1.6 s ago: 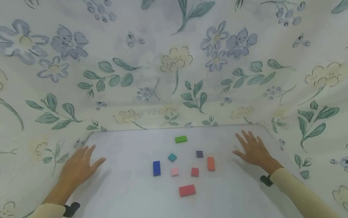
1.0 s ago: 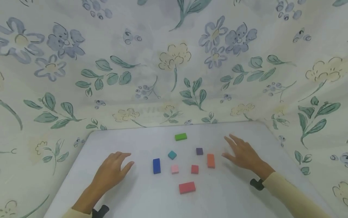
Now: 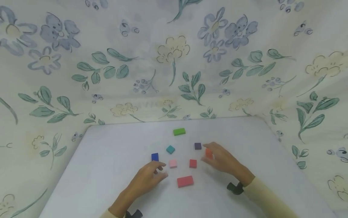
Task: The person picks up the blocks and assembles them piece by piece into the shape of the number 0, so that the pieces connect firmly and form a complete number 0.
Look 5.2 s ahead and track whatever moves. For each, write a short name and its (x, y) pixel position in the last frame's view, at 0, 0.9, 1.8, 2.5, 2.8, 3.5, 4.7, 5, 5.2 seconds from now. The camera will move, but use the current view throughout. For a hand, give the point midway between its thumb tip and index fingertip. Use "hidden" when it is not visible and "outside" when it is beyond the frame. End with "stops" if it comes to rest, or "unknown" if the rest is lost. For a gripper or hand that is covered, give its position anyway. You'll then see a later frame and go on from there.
pink square block: (173, 164) (173, 164) (174, 163) (175, 166) (175, 169) (174, 174) stops
left hand: (158, 169) (160, 166) (164, 162) (165, 166) (164, 169) (163, 175) (163, 177) stops
right hand: (193, 151) (183, 168) (180, 179) stops

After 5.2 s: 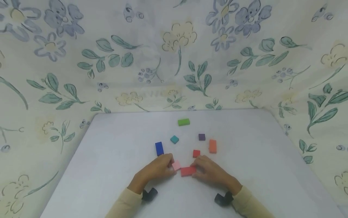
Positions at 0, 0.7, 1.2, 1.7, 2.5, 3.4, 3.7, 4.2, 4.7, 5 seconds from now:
left hand: (166, 168) (167, 165) (173, 174) (175, 176) (174, 173) (170, 166) (171, 166) (169, 164) stops

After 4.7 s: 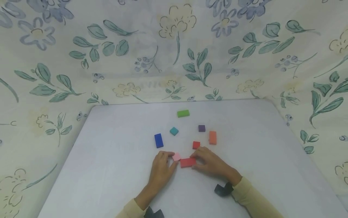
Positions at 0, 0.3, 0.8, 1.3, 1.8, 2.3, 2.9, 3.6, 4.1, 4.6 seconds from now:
right hand: (183, 162) (182, 162) (183, 162) (182, 163) (183, 162) (187, 152) (191, 145) (189, 145) stops

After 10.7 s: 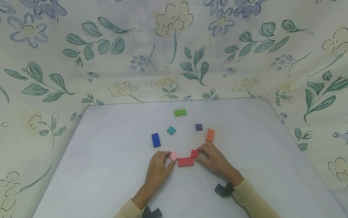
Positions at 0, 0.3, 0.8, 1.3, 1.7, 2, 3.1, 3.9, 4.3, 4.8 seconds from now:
orange rectangular block: (210, 135) (210, 135) (210, 135) (210, 135) (210, 136) (210, 136) (210, 135) (204, 136) (198, 137) (195, 139)
right hand: (187, 154) (187, 155) (191, 148) (204, 134) (203, 132) (202, 134) (203, 136) (196, 136) (190, 138) (187, 140)

